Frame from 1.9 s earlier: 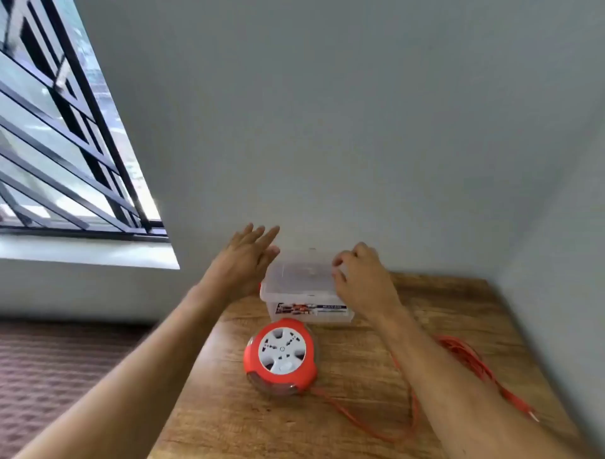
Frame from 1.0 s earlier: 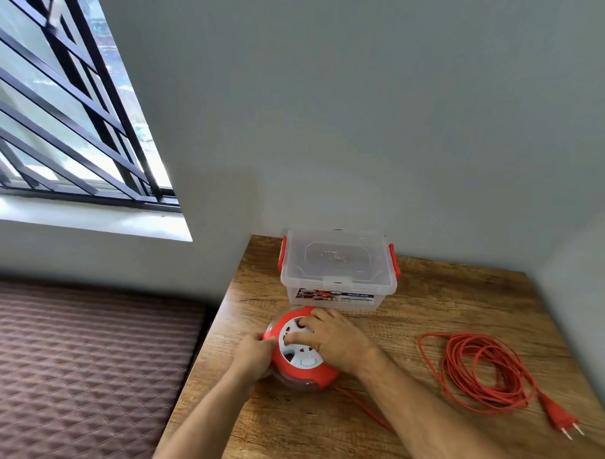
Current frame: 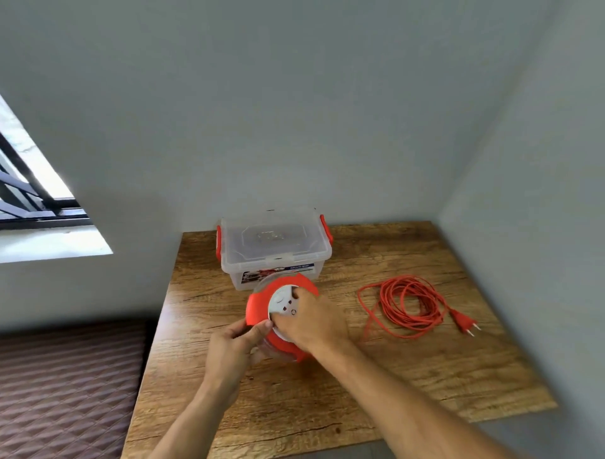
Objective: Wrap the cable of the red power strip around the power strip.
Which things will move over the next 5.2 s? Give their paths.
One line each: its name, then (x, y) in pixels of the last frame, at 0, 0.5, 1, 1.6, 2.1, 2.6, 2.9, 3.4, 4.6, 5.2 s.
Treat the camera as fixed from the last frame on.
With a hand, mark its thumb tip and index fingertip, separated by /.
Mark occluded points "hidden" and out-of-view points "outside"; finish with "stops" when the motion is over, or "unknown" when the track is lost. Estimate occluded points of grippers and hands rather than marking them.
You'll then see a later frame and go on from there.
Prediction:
red and white round power strip reel: (283, 314) (304, 329) (316, 318) (316, 322) (299, 321) (293, 299) (303, 271) (302, 275) (313, 260) (310, 265)
left hand: (269, 326)/(273, 325) (280, 325)/(285, 327) (295, 313)/(300, 315) (291, 309)/(296, 316) (288, 286)/(283, 293) (282, 260)/(274, 277) (287, 252)/(277, 278) (283, 247)/(276, 263) (291, 232)/(281, 261) (289, 223)/(290, 243)
right hand: (271, 315)/(288, 286) (318, 333)/(285, 317) (320, 327)/(296, 296) (336, 327)/(306, 308) (322, 326)/(284, 337) (314, 308)/(278, 304) (290, 258)/(296, 254) (330, 288)/(299, 274) (300, 251)/(318, 229) (346, 267)/(305, 262)

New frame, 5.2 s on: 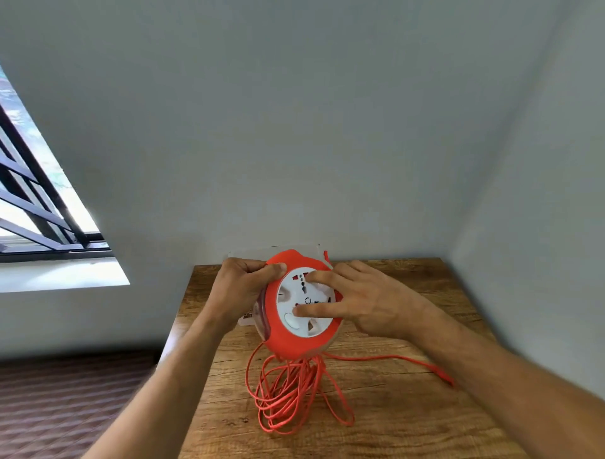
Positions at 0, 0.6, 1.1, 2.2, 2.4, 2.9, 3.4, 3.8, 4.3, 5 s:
red and white round power strip reel: (300, 304) (301, 313) (312, 292) (311, 285) (315, 280) (307, 271) (309, 300) (318, 283) (307, 290) (313, 302)
left hand: (284, 261)/(284, 280) (290, 272)/(292, 285) (303, 277)/(293, 298) (296, 254)/(282, 279) (306, 266)/(292, 287) (284, 236)/(275, 263) (306, 256)/(305, 269) (312, 267)/(299, 291) (293, 254)/(286, 274) (306, 260)/(300, 278)
right hand: (340, 306)/(298, 301) (309, 332)/(287, 304) (317, 272)/(312, 288) (307, 298)/(304, 253) (313, 261)/(315, 273) (334, 299)/(309, 275) (334, 313)/(299, 309) (314, 269)/(330, 267) (324, 318)/(303, 283) (323, 319)/(301, 289)

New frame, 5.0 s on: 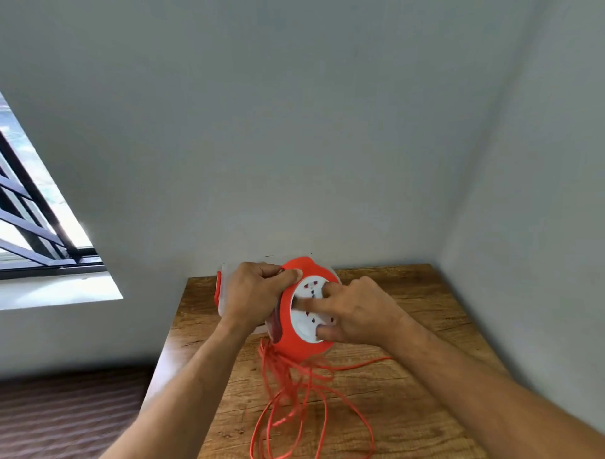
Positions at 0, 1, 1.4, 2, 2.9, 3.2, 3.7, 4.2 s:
red and white round power strip reel: (305, 309) (263, 261) (246, 270) (246, 257) (276, 310) (281, 315) (322, 294) (355, 279)
red power cable with plug: (300, 396) (317, 376) (335, 366) (345, 376) (331, 401) (331, 401) (305, 397) (313, 391)
left hand: (298, 268)/(293, 286) (233, 246)/(242, 260) (216, 261)/(223, 278) (212, 249)/(222, 260) (260, 274)/(253, 297) (260, 259)/(263, 277) (296, 352)/(294, 340) (288, 400)/(291, 388)
right hand: (316, 325)/(294, 297) (331, 343)/(327, 326) (351, 324)/(350, 301) (341, 320)/(338, 330) (282, 324)/(261, 291) (287, 314)/(280, 319) (319, 286)/(336, 282) (356, 266)/(367, 270)

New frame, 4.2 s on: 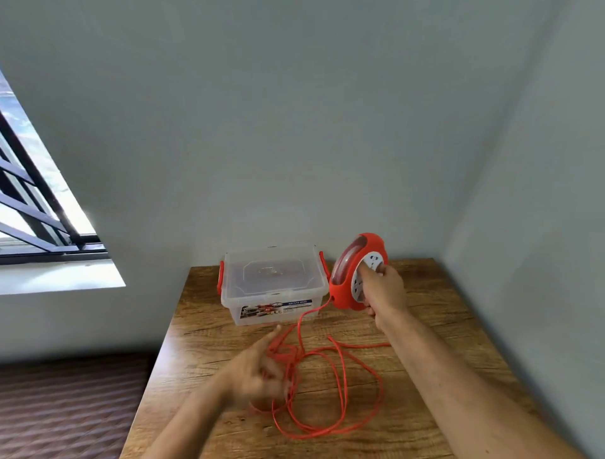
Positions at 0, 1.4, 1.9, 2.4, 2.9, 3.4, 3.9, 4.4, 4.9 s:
red and white round power strip reel: (359, 272) (298, 266) (298, 287) (293, 301) (285, 329) (299, 289) (297, 271) (294, 322) (295, 317)
red power cable with plug: (315, 381) (297, 393) stops
left hand: (289, 389)/(293, 378) (287, 239)/(285, 272) (285, 243)/(290, 266) (291, 252)/(288, 269) (299, 271)/(290, 289) (294, 245)/(288, 264) (278, 253)/(274, 275) (286, 268)/(283, 291) (300, 267)/(296, 282)
right hand: (361, 259)/(371, 263) (303, 275)/(309, 248) (328, 293)/(290, 297) (319, 315)/(285, 316) (321, 327)/(278, 331) (295, 301)/(285, 260) (304, 264)/(308, 260) (326, 313)/(283, 319) (316, 329)/(280, 317)

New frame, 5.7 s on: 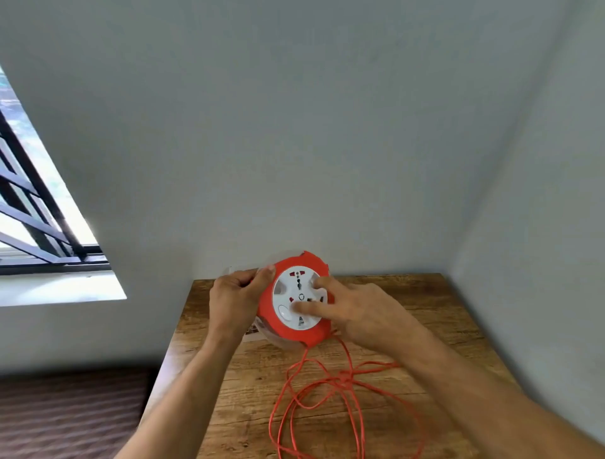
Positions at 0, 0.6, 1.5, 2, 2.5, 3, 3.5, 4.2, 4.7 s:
red and white round power strip reel: (296, 299) (296, 324) (293, 284) (276, 269) (256, 256) (288, 299) (282, 310) (308, 305) (306, 329)
red power cable with plug: (329, 402) (329, 402) (338, 394) (344, 395) (356, 419) (347, 442) stops
left hand: (270, 265)/(276, 280) (297, 267)/(295, 284) (269, 246)/(273, 263) (238, 249)/(248, 261) (211, 239)/(226, 255) (263, 259)/(269, 281) (265, 265)/(267, 286) (302, 293)/(293, 299) (287, 288)/(282, 314)
right hand: (331, 319)/(298, 301) (325, 327)/(288, 336) (313, 329)/(325, 301) (391, 345)/(381, 348) (345, 314)/(346, 317) (305, 312)/(282, 291) (291, 321)/(278, 293) (314, 288)/(307, 304) (332, 343)/(305, 328)

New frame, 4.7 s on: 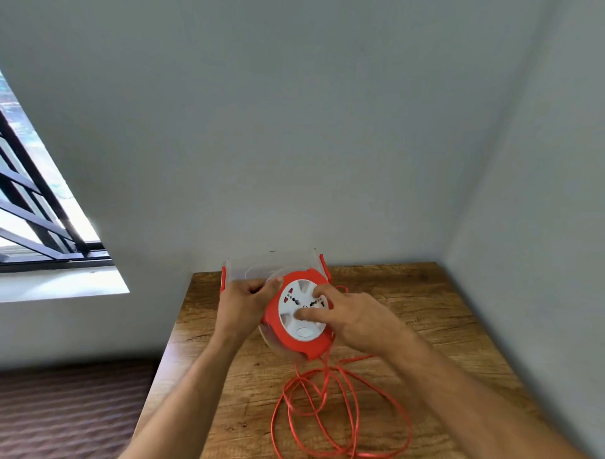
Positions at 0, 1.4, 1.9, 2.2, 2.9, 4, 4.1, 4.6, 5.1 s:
red and white round power strip reel: (299, 314) (261, 260) (274, 298) (276, 333) (295, 310) (293, 325) (295, 313) (293, 300) (286, 342)
red power cable with plug: (329, 407) (326, 373) (319, 402) stops
left hand: (280, 276)/(275, 300) (224, 242)/(236, 257) (247, 270)/(252, 291) (264, 288)/(266, 304) (293, 307)/(279, 297) (290, 275)/(285, 295) (288, 269)/(278, 294) (271, 273)/(261, 303) (284, 290)/(280, 306)
right hand: (324, 327)/(298, 313) (333, 319)/(332, 320) (300, 309)/(279, 292) (299, 333)/(259, 328) (300, 303)/(290, 317) (313, 341)/(282, 320) (301, 322)/(285, 286) (309, 306)/(310, 283) (309, 345)/(274, 341)

